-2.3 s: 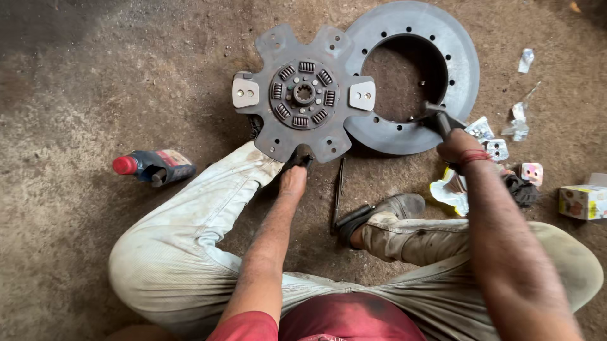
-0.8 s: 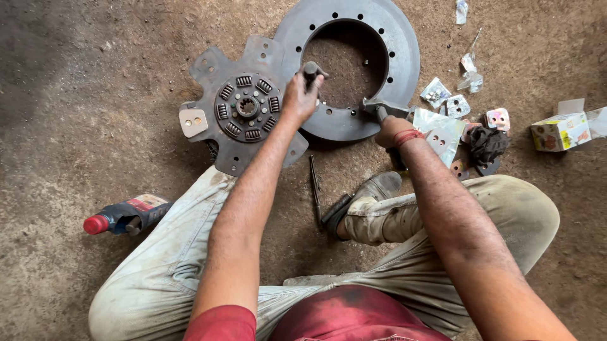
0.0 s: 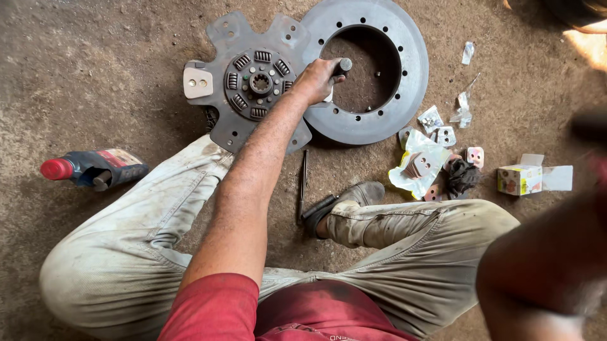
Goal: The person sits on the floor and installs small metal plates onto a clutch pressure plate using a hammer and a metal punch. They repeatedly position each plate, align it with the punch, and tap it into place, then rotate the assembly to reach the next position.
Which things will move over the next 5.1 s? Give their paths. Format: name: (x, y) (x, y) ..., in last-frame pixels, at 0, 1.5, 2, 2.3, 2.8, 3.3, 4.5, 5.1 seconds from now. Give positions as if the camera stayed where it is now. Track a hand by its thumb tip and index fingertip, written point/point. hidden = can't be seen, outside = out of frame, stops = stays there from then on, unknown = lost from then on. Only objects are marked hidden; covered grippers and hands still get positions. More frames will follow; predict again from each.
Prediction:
hammer: (590, 133) (367, 82) (390, 108) (370, 133) stops
tapered dark metal punch: (337, 70) (330, 70) (331, 157) (295, 163) (297, 167) (293, 170) stops
thick steel punch: (319, 206) (319, 206) (319, 206) (319, 206) (319, 206) (319, 206) hidden (311, 187)
left hand: (337, 79)/(344, 68) (332, 78)/(332, 78) (327, 157)/(324, 152) (282, 167)/(285, 169) (288, 181)/(293, 161) (304, 192)/(306, 193) (310, 203)/(305, 201) (309, 194)/(308, 196)
right hand: outside (365, 116)/(374, 116) (387, 136)/(392, 128) (375, 152)/(379, 144) (383, 153)/(383, 148) (377, 148)/(377, 145) stops

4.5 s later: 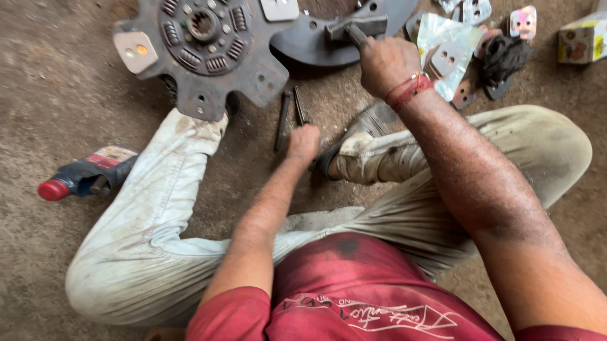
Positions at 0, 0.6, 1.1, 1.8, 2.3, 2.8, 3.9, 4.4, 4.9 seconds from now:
hammer: (358, 38) (358, 37) (357, 35) (358, 36) (357, 38) outside hidden outside outside
thick steel punch: hidden (314, 126) (323, 87) outside outside outside outside outside outside
left hand: (321, 140)/(315, 139) (317, 131)/(317, 133) (333, 92)/(321, 76) outside outside outside outside outside outside
right hand: (373, 58)/(374, 57) (372, 60)/(371, 57) (369, 59)/(370, 55) (371, 62)/(352, 28) (369, 63)/(369, 60) (416, 66)/(414, 34) outside (359, 60)/(360, 55) (390, 56)/(387, 46)

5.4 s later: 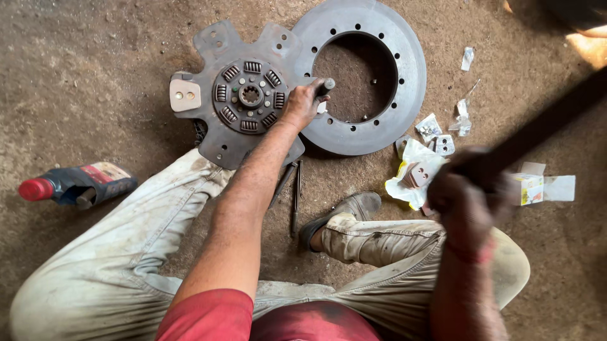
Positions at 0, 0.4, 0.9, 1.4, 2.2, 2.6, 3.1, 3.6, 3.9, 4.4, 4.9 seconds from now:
hammer: (550, 118) (559, 162) (384, 85) (380, 102) (385, 99) (382, 97) (328, 105) (350, 102) (383, 128) (399, 174) (399, 174)
thick steel punch: (323, 88) (329, 89) (327, 87) (321, 88) (321, 94) (334, 203) (320, 195) (327, 209) (327, 207) (317, 214) (317, 214)
left hand: (320, 99)/(326, 80) (321, 100)/(331, 82) (316, 95)/(326, 77) (316, 97)/(326, 80) (323, 96)/(328, 87) (338, 210)/(325, 209) (318, 200)/(316, 207) (315, 211)/(314, 213) (325, 213)/(321, 213) (212, 74)/(195, 62) (200, 73)/(195, 72)
right hand: (451, 178)/(450, 168) (463, 147)/(462, 141) (380, 164)/(377, 158) (372, 166)/(370, 163) (352, 153)/(351, 149) (361, 122)/(357, 139) (342, 121)/(340, 140) (356, 117)/(350, 135) (378, 138)/(383, 151) (322, 120)/(315, 100) (324, 112)/(313, 101)

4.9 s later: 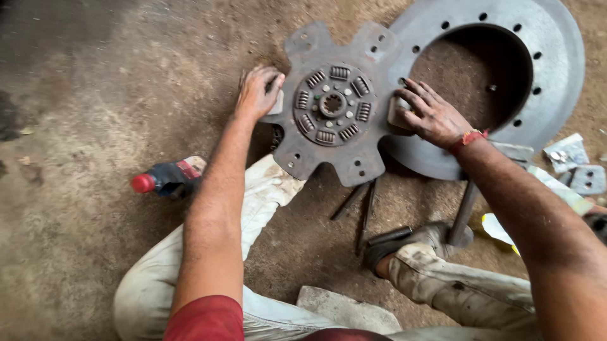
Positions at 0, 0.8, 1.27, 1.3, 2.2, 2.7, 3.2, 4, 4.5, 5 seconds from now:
six-armed clutch disc: (332, 104) (373, 184) (378, 255) (376, 252) (356, 109) (347, 108) (343, 109) (344, 114) stops
hammer: (474, 185) (474, 185) (474, 185) (474, 185) (474, 185) (474, 185) (474, 185) (481, 173) (499, 157) (490, 178)
tapered dark metal punch: (348, 202) (348, 202) (348, 202) (348, 202) (348, 202) (348, 202) (348, 202) (348, 202) (348, 202) (366, 210)
left hand: (283, 76)/(279, 73) (346, 125)/(328, 142) (282, 212)/(316, 227) (281, 211)/(314, 227) (276, 77)/(284, 87) (269, 80)/(277, 93) (266, 86)/(271, 98) (376, 188)/(371, 181) (375, 205)/(377, 207) (361, 185)/(365, 184)
right hand: (415, 123)/(403, 111) (542, 255)/(520, 210) (472, 209)/(468, 223) (467, 210)/(466, 228) (442, 83)/(427, 102) (432, 80)/(436, 97) (433, 86)/(427, 94) (477, 152)/(499, 162) (504, 196)/(508, 187) (515, 184)/(513, 188)

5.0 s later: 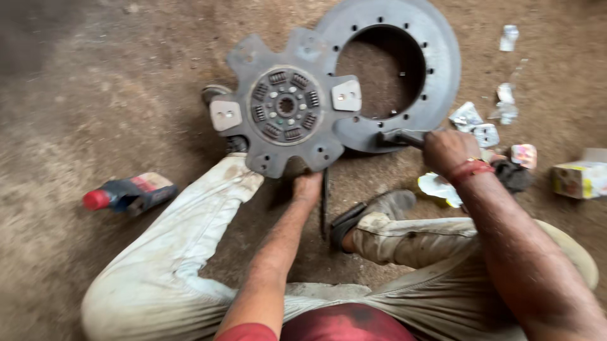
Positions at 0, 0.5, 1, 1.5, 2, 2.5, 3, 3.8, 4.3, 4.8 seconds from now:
hammer: (410, 139) (412, 142) (425, 140) outside (503, 189) (420, 103) (402, 93) (404, 139) stops
tapered dark metal punch: (321, 195) (338, 196) (354, 78) (348, 75) (349, 84) (345, 79) (339, 85) (295, 198) stops
thick steel punch: (347, 214) (347, 214) (347, 214) (347, 214) (347, 214) (347, 214) (347, 214) (347, 214) (348, 200) (367, 179)
left hand: (317, 177)/(320, 175) (344, 195)/(347, 185) (364, 77)/(361, 73) (358, 76)/(357, 68) (357, 88)/(366, 71) (363, 83)/(356, 64) (364, 89)/(348, 77) (331, 212)/(331, 208) (346, 206)/(345, 200) (367, 178)/(365, 167)
right hand: (432, 145)/(432, 149) (424, 158)/(430, 154) (423, 157)/(427, 160) outside unknown

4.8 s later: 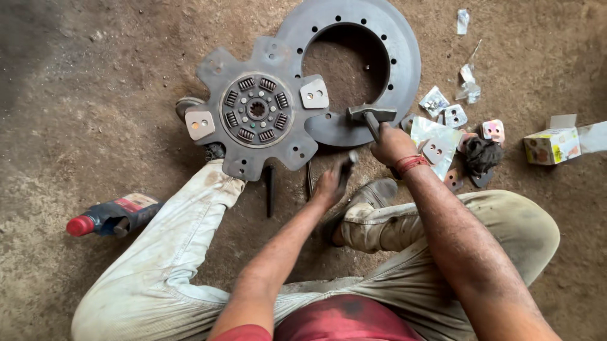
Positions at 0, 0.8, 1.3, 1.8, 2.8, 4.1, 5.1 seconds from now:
hammer: (374, 126) (373, 126) (389, 92) (384, 90) (373, 85) (348, 90) (357, 89)
thick steel punch: (346, 170) (305, 86) (306, 87) (310, 84) (291, 81) (315, 88) (326, 121)
left hand: (349, 170)/(345, 160) (318, 92)/(314, 82) (319, 90)/(316, 69) (315, 90)/(320, 70) (312, 77)/(310, 72) (313, 93)/(320, 88) (337, 123)/(336, 117)
right hand: (376, 145)/(385, 134) (376, 146)/(384, 135) (399, 137)/(399, 118) (509, 163)/(517, 148) (379, 148)/(379, 146) (361, 147)/(360, 145) (357, 141)/(355, 135)

